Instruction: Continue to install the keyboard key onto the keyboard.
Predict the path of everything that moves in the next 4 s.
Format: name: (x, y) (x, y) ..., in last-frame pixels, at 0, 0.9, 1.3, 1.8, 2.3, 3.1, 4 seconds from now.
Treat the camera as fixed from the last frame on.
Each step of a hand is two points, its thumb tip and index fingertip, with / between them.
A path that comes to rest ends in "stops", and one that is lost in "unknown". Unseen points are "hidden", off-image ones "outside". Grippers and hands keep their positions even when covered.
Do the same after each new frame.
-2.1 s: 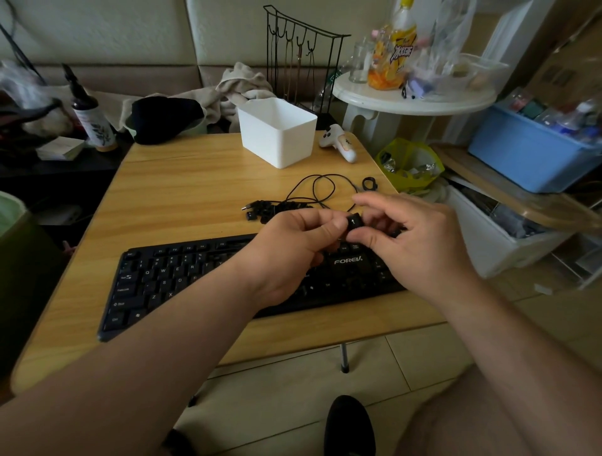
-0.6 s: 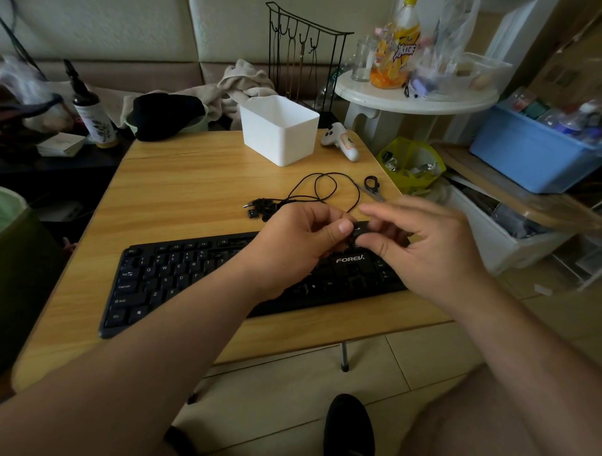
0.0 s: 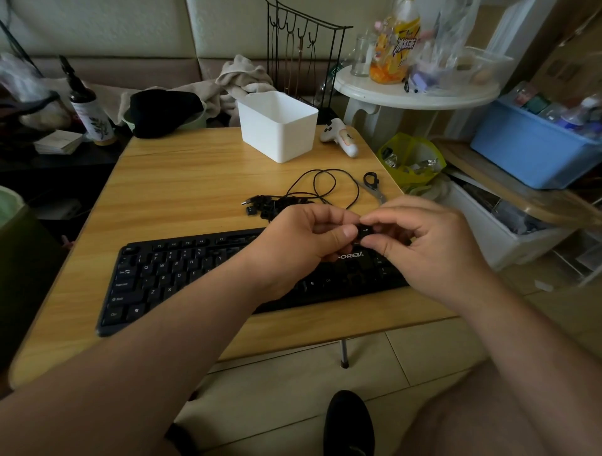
black keycap: (364, 231) (367, 274) (370, 278) hidden hidden (358, 254) (353, 252)
left hand: (348, 232)/(359, 227) (351, 272)/(369, 265) (357, 281)/(374, 270) (362, 287)/(377, 272) (349, 296)/(350, 254) (350, 284)/(347, 255) (340, 259)/(345, 234)
right hand: (365, 240)/(361, 219) (366, 279)/(366, 272) (373, 278)/(366, 274) (374, 275)/(364, 272) (366, 284)/(352, 267) (363, 264)/(346, 252) (357, 262)/(349, 244)

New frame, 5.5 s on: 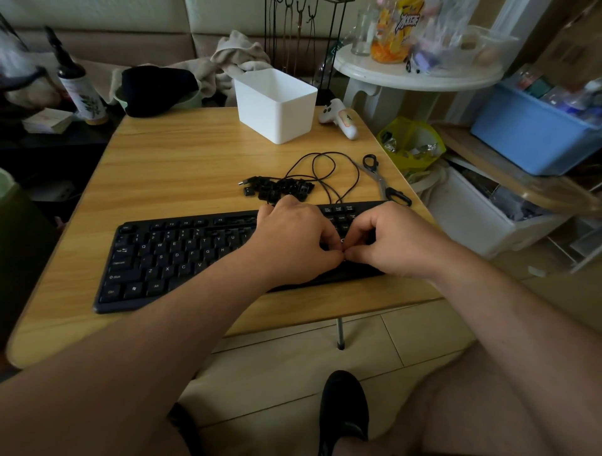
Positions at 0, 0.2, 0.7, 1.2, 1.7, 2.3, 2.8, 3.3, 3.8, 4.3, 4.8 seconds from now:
black keycap: hidden hidden hidden hidden (261, 180) (307, 184) (300, 186) (252, 172) (221, 193) (214, 225) hidden
left hand: (347, 247)/(340, 246) (346, 246)/(341, 245) (306, 203)/(309, 203) (250, 194)/(255, 179) (261, 183)/(254, 181) (316, 200)/(304, 181) (290, 188)/(306, 179) (244, 171)/(243, 162) (219, 183)/(217, 174) (196, 210)/(191, 205) (213, 224)/(200, 211)
right hand: (341, 253)/(341, 251) (342, 254)/(346, 252) (340, 253)/(354, 249) (323, 211)/(327, 217) (305, 200)/(298, 191) (316, 175)/(304, 172) (311, 188)/(299, 166) (250, 173)/(240, 167) (219, 196)/(214, 192) (210, 231)/(207, 227) (212, 236)/(212, 232)

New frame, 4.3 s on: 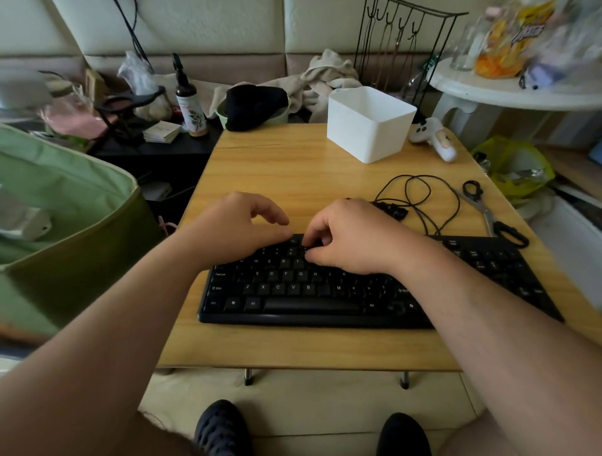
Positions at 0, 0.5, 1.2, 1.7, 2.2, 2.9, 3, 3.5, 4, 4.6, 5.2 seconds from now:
left hand: (292, 230)/(287, 224) (309, 246)/(295, 231) (312, 250)/(298, 225) (302, 247)/(297, 225) (299, 248)/(300, 221) (305, 248)/(301, 217) (305, 247)/(302, 219) (294, 244)/(299, 220) (295, 242)/(300, 220) (294, 242)/(300, 221) (307, 246)/(309, 219)
right hand: (304, 253)/(301, 247) (305, 257)/(307, 254) (306, 252)/(303, 251) (308, 247)/(303, 250) (300, 243)/(298, 246) (304, 245)/(300, 243) (303, 246)/(302, 243) (303, 242)/(300, 247) (309, 241)/(302, 248) (304, 250)/(302, 246) (355, 203)/(359, 205)

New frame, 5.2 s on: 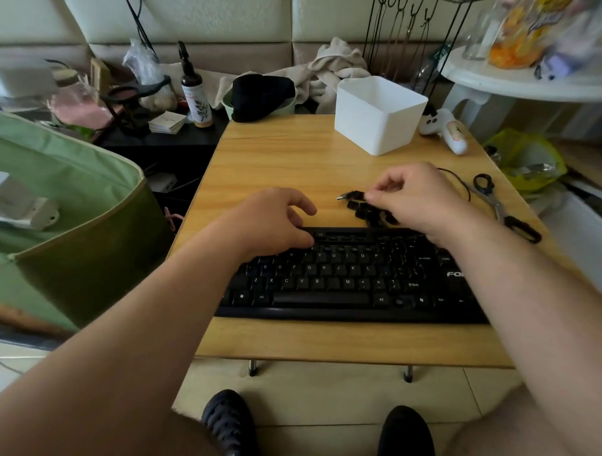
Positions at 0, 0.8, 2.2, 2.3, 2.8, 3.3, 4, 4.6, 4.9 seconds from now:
black keycap: hidden (363, 198) (412, 198) (425, 200) (464, 227) (487, 252) (493, 301) hidden hidden
left hand: (315, 239)/(317, 211) (357, 198)/(358, 205) (397, 206)/(414, 209) (406, 206)/(422, 215) (444, 234)/(457, 243) (478, 249)/(491, 253) (469, 281)/(466, 275) (502, 294)/(475, 279) (486, 275)/(472, 267)
right hand: (363, 195)/(368, 198) (369, 205)/(357, 191) (415, 207)/(418, 179) (429, 209)/(432, 179) (473, 241)/(470, 205) (493, 260)/(480, 236) (494, 305)/(487, 298) (494, 302)/(483, 299) (484, 300)/(488, 295)

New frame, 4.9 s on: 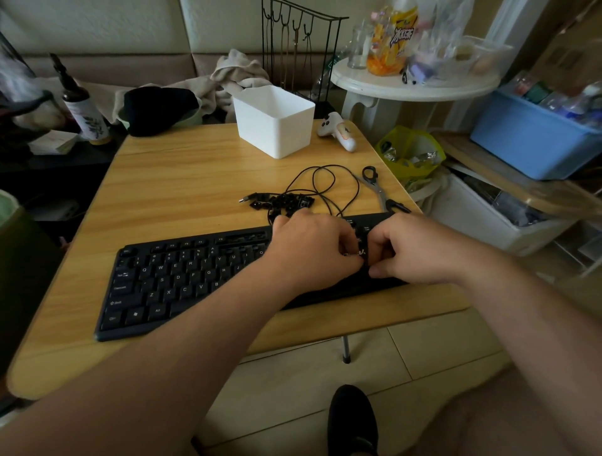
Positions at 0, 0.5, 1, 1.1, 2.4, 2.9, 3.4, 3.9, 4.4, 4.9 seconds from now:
black keycap: hidden hidden hidden hidden (354, 230) (345, 210) (339, 212) (380, 198) (421, 246) (407, 262)
left hand: (362, 251)/(353, 247) (249, 201)/(256, 190) (260, 195)/(254, 198) (279, 190)/(272, 192) (347, 230)/(348, 232) (328, 207)/(347, 220) (329, 213)/(344, 217) (367, 198)/(377, 203) (393, 230)/(400, 227) (390, 262)/(394, 248)
right hand: (367, 272)/(368, 267) (362, 268)/(366, 264) (373, 269)/(355, 255) (372, 275)/(355, 256) (359, 265)/(359, 250) (343, 221)/(339, 197) (339, 224)/(337, 200) (381, 204)/(373, 179) (422, 257)/(413, 241) (408, 269)/(406, 261)

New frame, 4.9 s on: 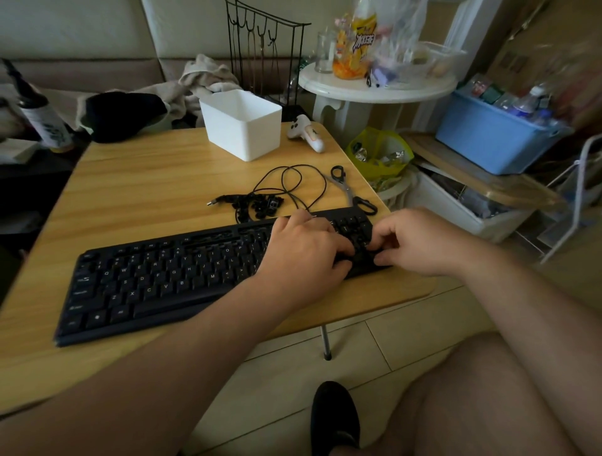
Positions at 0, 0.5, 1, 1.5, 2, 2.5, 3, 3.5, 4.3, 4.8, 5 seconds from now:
black keycap: hidden hidden hidden hidden hidden hidden (263, 187) (263, 183) (289, 196) (304, 200) (323, 200)
left hand: (353, 255)/(358, 242) (364, 257)/(378, 248) (363, 257)/(378, 251) (364, 264)/(372, 253) (269, 195)/(278, 186) (274, 196)/(275, 193) (262, 193)/(255, 167) (253, 182)/(251, 161) (289, 212)/(283, 176) (304, 213)/(295, 185) (320, 206)/(310, 186)
right hand: (372, 261)/(368, 253) (374, 261)/(368, 256) (373, 258)/(368, 254) (369, 252)/(368, 247) (355, 242)/(362, 239) (293, 193)/(290, 189) (266, 186)/(258, 168) (261, 191)/(252, 170) (296, 192)/(277, 179) (309, 205)/(300, 190) (326, 205)/(317, 191)

